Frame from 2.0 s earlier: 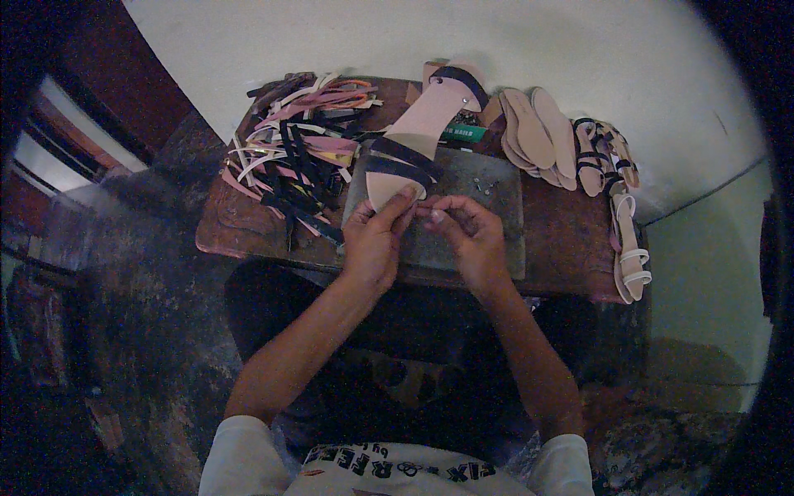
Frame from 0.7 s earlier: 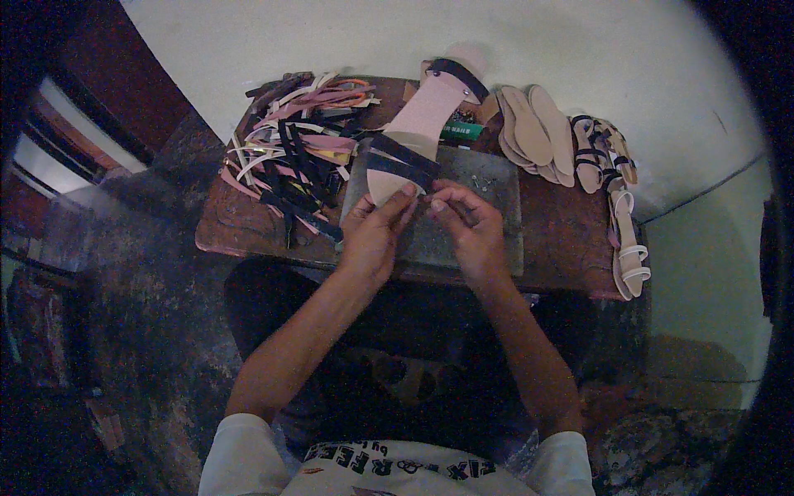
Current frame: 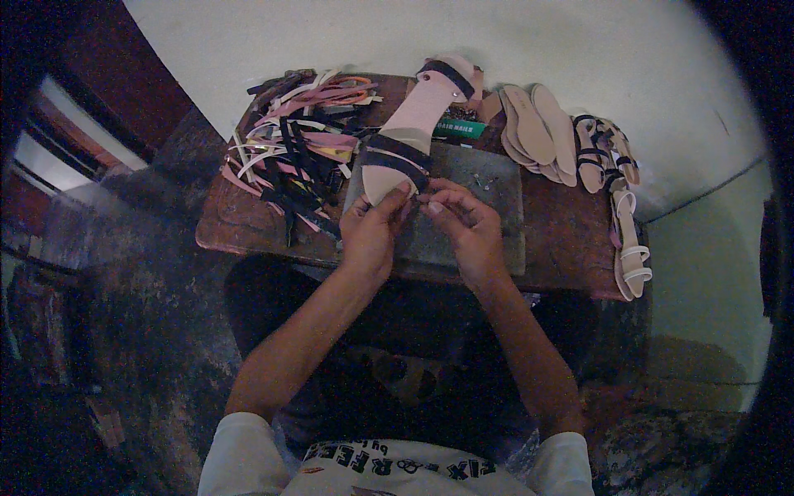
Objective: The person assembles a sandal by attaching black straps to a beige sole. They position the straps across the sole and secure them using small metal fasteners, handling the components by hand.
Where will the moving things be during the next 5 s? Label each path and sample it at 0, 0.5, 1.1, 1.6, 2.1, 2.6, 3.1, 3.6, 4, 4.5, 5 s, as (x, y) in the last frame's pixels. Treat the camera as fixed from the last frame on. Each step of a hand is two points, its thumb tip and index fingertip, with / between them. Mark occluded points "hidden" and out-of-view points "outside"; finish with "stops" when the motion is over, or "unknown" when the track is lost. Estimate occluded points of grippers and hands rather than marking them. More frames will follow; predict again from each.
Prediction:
beige sandal with black straps: (411, 129) (413, 130) (404, 129) (380, 137) (365, 154) (364, 155) (363, 156) (363, 152) (364, 152) (363, 151) (372, 147)
left hand: (403, 189)/(396, 180) (401, 186)/(397, 177) (408, 191)/(402, 181) (409, 199)/(409, 190) (415, 197)/(416, 189) (422, 201)/(417, 189) stops

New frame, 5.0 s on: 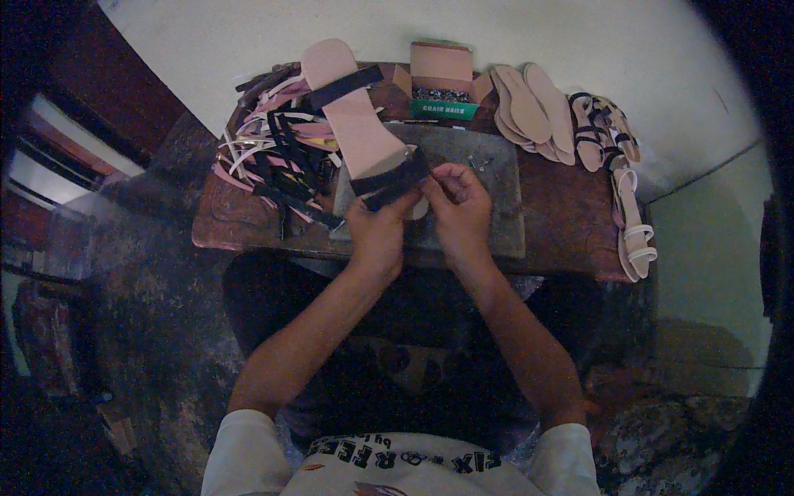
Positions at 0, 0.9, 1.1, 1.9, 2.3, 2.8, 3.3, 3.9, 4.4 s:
right hand: (423, 179)/(431, 174) (423, 187)/(427, 184) (422, 187)/(426, 183) (421, 182)/(421, 184) (423, 190)/(422, 188) (426, 185)/(426, 187) (431, 180)/(431, 176) (420, 183)/(419, 175) (422, 179)/(421, 173)

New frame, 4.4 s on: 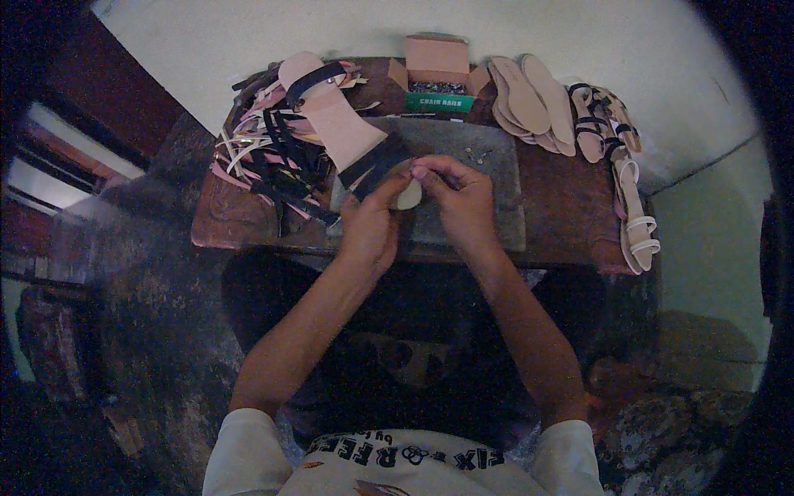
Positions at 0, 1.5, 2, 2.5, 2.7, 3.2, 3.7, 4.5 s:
beige sandal with black straps: (344, 131) (357, 127) (358, 125) (358, 123) (363, 123) (365, 124) (375, 123) (391, 118)
left hand: (409, 176)/(407, 163) (418, 179)/(411, 167) (420, 179)/(411, 167) (419, 179)/(411, 165) (421, 181)/(414, 169) (422, 181)/(413, 170) (426, 185)/(418, 172) (429, 178)/(413, 161)
right hand: (418, 172)/(417, 167) (424, 169)/(425, 155) (425, 171)/(425, 158) (427, 172)/(426, 160) (429, 172)/(429, 163) (428, 174)/(428, 167) (432, 173)/(431, 163) (440, 170)/(437, 165)

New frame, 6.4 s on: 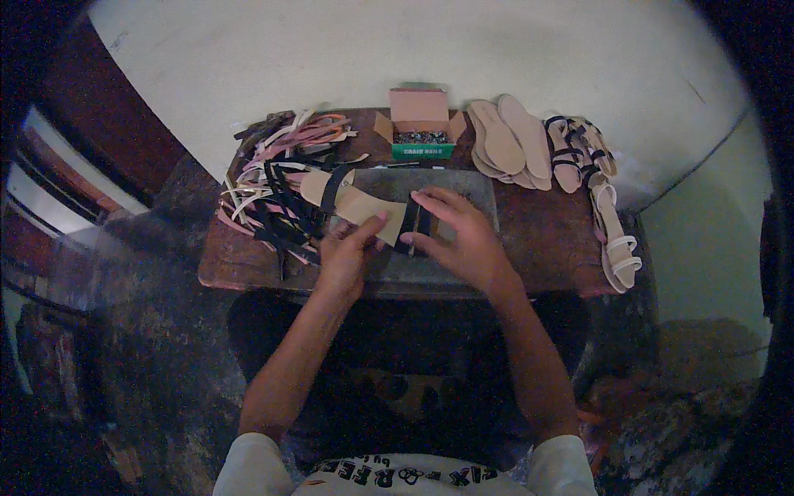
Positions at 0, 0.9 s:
beige sandal with black straps: (370, 211) (387, 208)
right hand: (411, 241)/(420, 195) (418, 250)/(414, 226)

